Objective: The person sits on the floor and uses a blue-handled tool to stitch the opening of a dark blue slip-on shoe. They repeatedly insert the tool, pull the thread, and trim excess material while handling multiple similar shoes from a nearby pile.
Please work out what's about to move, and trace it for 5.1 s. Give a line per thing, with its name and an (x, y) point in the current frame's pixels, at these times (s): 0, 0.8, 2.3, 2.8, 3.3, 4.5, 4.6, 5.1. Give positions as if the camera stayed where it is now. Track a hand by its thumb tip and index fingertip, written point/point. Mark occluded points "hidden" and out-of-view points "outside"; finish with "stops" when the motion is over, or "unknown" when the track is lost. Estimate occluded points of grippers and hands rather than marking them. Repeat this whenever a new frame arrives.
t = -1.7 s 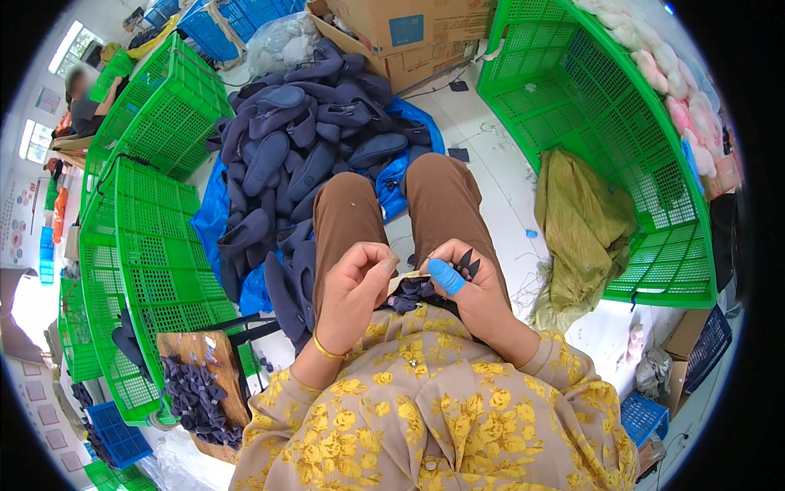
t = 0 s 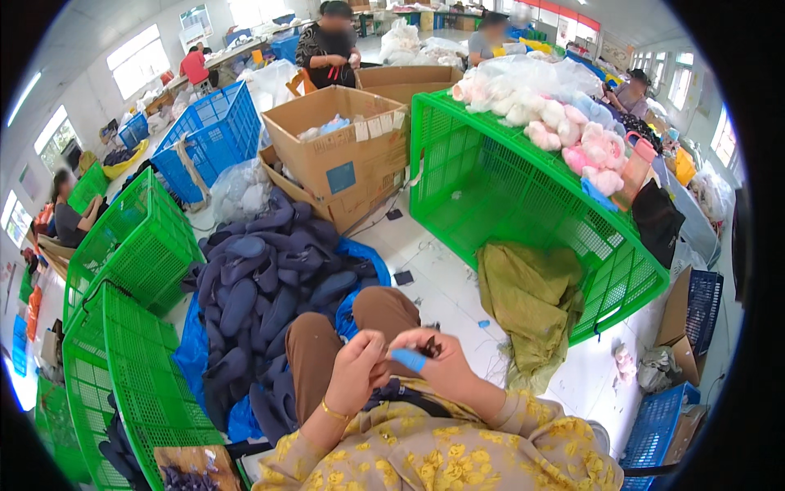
black thread snips: (429, 349) (671, 155) (522, 176) hidden hidden (427, 301) (425, 303) (441, 301)
needle with dark thread: (386, 352) (618, 171) (453, 239) (440, 256) (440, 259) (428, 291) (427, 293) (422, 305)
left hand: (376, 340)/(381, 347) (410, 302)/(409, 302) (436, 251)/(445, 253) (417, 259)/(428, 262) (412, 264)/(425, 266) (419, 284)/(428, 281) (421, 285)/(430, 283) (413, 310)/(414, 308)
right hand: (398, 355)/(394, 347) (659, 138)/(650, 135) (509, 178)/(494, 172) unknown

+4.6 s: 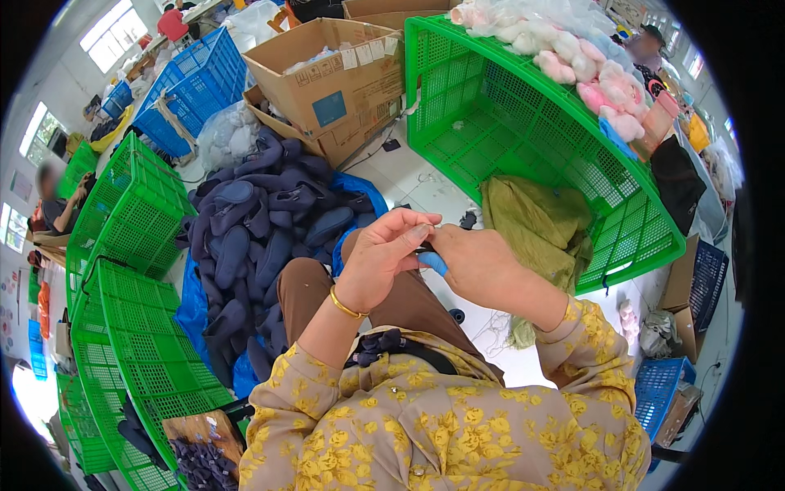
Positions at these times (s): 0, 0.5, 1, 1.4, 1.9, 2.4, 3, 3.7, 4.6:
black thread snips: (427, 245) (444, 246) (421, 241) (388, 282) (360, 318) (360, 327) (369, 322) (498, 199) (579, 175)
needle with dark thread: (428, 235) (422, 251) (373, 277) (338, 312) (326, 326) (329, 335) (336, 341) (350, 306) hidden
left hand: (421, 226)/(431, 224) (411, 257)/(412, 254) outside (331, 332)/(318, 308) (314, 331)/(318, 319) (325, 337)/(318, 338) (336, 352)/(315, 355) (242, 348)/(247, 343) (188, 354)/(188, 352)
right hand: (445, 263)/(435, 240) (426, 260)/(422, 248) (392, 262)/(392, 270) (358, 307)/(356, 314) (341, 330)/(339, 326) (339, 340)/(340, 344) (348, 337)/(350, 337) (487, 200)/(480, 196) (576, 163)/(574, 162)

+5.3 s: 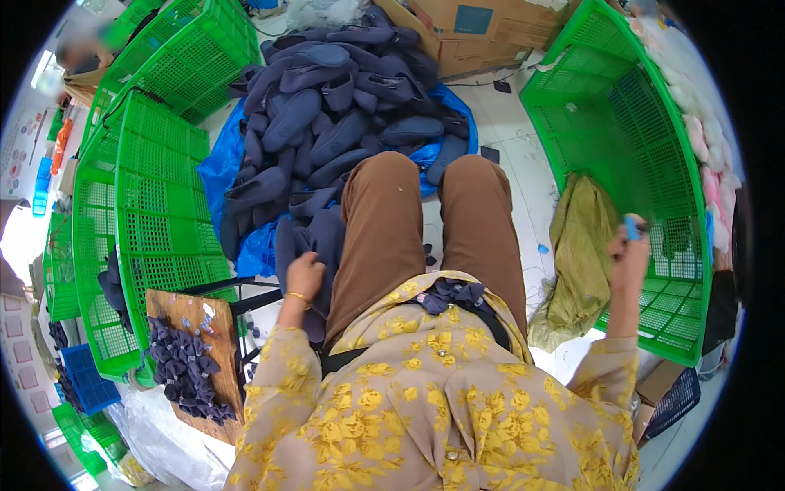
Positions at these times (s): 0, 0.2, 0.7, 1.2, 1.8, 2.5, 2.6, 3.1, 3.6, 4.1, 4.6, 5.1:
black thread snips: (638, 228) (534, 269) (544, 286) (542, 270) (517, 307) (523, 328) (522, 347) (505, 374) (498, 387) (497, 388) (490, 386) (488, 392)
dark blue slip-on shoe: (321, 250) (295, 201) (441, 240) (432, 237) stops
dark blue fabric bow: hidden hidden (499, 288) (487, 265) (475, 291) (456, 329) (455, 337) (450, 350) (450, 358) (453, 372) stops
left hand: (317, 263)/(314, 256) (308, 251)/(307, 237) (411, 277)/(424, 264) (487, 288)/(489, 273) (465, 311)/(475, 280) (443, 333)/(452, 313) (440, 340)/(450, 326) (434, 351)/(445, 343) (426, 349)/(444, 352) (444, 361)/(452, 360) (449, 373)/(451, 366) (444, 373)/(453, 363)
right hand: (629, 223)/(628, 219) (517, 277)/(519, 258) (514, 291)/(515, 281) (502, 281)/(509, 258) (485, 303)/(496, 289) (493, 342)/(494, 329) (498, 344)/(495, 332) (500, 367)/(479, 351) (499, 376)/(480, 362) (502, 378)/(475, 373) (492, 380)/(466, 374) (484, 383)/(471, 378)

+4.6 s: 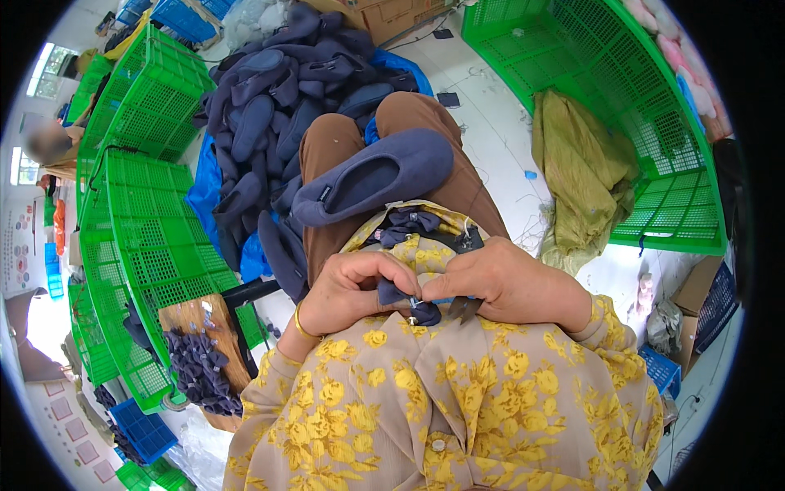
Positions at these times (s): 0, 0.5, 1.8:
black thread snips: (462, 307) (460, 314) (463, 244)
dark blue fabric bow: (411, 302) (416, 302) (398, 231)
left hand: (407, 299)/(407, 291) (409, 303)/(415, 290) (393, 238)/(396, 230)
right hand: (468, 301)/(426, 296) (454, 304)/(434, 299) (443, 249)/(420, 231)

